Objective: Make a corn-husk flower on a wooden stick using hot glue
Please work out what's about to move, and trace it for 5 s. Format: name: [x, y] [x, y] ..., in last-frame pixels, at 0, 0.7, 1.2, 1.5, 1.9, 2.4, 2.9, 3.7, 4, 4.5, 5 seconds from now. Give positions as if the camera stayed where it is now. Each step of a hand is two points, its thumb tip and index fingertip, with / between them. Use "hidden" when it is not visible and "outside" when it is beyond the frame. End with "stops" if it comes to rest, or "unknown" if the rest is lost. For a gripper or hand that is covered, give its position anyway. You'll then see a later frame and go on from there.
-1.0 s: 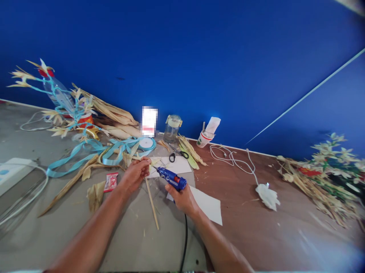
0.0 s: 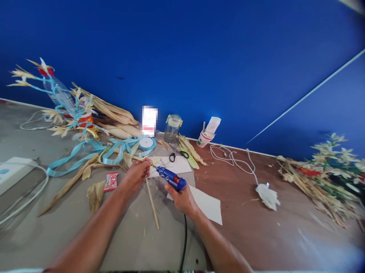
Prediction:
blue hot glue gun: [172, 178] [171, 179] [175, 175] [171, 175] [177, 184] stops
corn-husk petal: hidden hidden hidden hidden hidden [159, 165] [160, 164] [166, 156] [165, 158] [165, 157] [160, 161]
left hand: [154, 162]/[149, 165] [153, 160]/[146, 163] [152, 160]/[146, 163] [154, 162]/[148, 164] [158, 165]/[154, 171] [159, 167]/[157, 172] [159, 166]/[155, 173] [155, 160]/[155, 159] [157, 163]/[155, 162] [159, 164]/[158, 163] [155, 165]/[157, 165]
right hand: [166, 185]/[172, 191] [166, 185]/[171, 191] [170, 182]/[173, 179] [173, 182]/[176, 174] [172, 165]/[167, 166] [158, 166]/[160, 172] [160, 166]/[161, 169] [168, 153]/[168, 157] [167, 154]/[165, 156] [170, 153]/[168, 155] [162, 156]/[160, 158]

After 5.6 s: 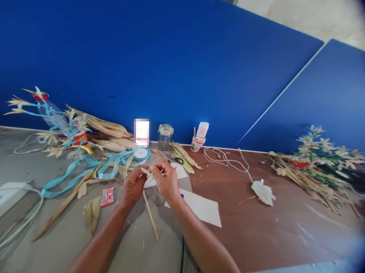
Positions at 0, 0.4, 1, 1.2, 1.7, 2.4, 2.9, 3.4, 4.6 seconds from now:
right hand: [154, 167]/[152, 171] [153, 168]/[151, 172] [151, 169]/[149, 173] [152, 169]/[150, 173] [156, 164]/[148, 170] [153, 170]/[147, 167] [148, 172]/[148, 169] [148, 172]/[148, 169] [152, 169]/[152, 172]

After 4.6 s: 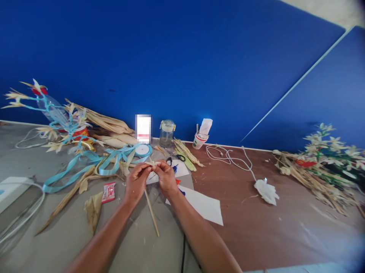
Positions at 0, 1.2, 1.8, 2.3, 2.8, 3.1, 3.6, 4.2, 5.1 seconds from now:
right hand: [153, 166]/[154, 169] [155, 168]/[152, 168] [155, 173]/[146, 166] [159, 170]/[150, 169] [158, 170]/[150, 169] [157, 170]/[149, 169] [152, 169]/[149, 170] [150, 169]/[149, 169] [156, 163]/[152, 164]

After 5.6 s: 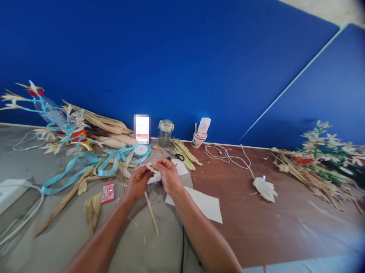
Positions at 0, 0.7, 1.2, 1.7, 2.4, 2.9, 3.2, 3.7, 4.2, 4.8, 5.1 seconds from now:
left hand: [153, 171]/[155, 172] [152, 171]/[154, 172] [151, 170]/[153, 166] [150, 170]/[153, 165] [150, 169]/[151, 164] stops

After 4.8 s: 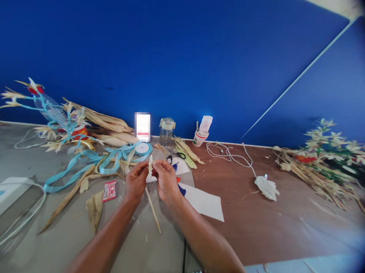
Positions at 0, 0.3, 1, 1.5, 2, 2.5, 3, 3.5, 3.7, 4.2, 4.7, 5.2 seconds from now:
blue hot glue gun: [179, 184] [179, 184] [179, 184] [179, 184] [179, 184] [175, 182] [172, 180] [169, 179] [169, 179] [180, 172] [169, 180] [167, 181]
small corn-husk flower: [151, 165] [150, 165] [153, 166] [154, 167] [148, 160] [143, 159] [144, 158] [148, 160] [148, 160] [149, 162] [151, 163] [152, 164]
left hand: [150, 166]/[151, 163] [150, 166]/[151, 163] [150, 164]/[150, 165] [152, 165]/[151, 163] [150, 163]/[152, 164] [145, 160]/[147, 161] [146, 161]/[148, 163] [150, 164]/[153, 165] [151, 164]/[153, 166] [151, 165]/[154, 166] [152, 167]/[155, 169] [153, 167]/[155, 174]
right hand: [154, 163]/[155, 166] [154, 162]/[155, 166] [156, 163]/[158, 166] [157, 163]/[157, 166] [163, 161]/[162, 167] [157, 171]/[157, 172] [161, 165]/[160, 161] [173, 189]/[180, 181] [172, 189]/[176, 178] [183, 182]/[178, 175] [168, 189]/[166, 186] [165, 190]/[166, 188]

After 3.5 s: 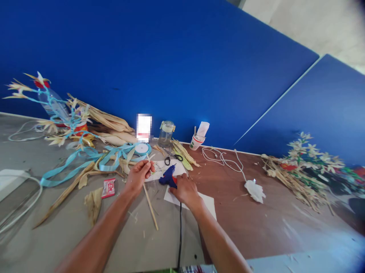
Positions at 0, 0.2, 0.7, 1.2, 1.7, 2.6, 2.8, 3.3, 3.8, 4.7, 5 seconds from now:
blue hot glue gun: [169, 177] [168, 178] [182, 169] [170, 177] stops
left hand: [152, 163]/[154, 164] [153, 163]/[154, 165] [153, 163]/[155, 165] [154, 165]/[156, 168] [154, 166]/[156, 172] [154, 166]/[155, 173] [154, 166]/[155, 173] [154, 166]/[155, 173] [155, 167]/[157, 168] stops
right hand: [171, 189]/[177, 181] [170, 189]/[173, 179] [183, 180]/[177, 174] [167, 187]/[165, 185] [165, 188]/[164, 187] [164, 188]/[166, 189] unknown

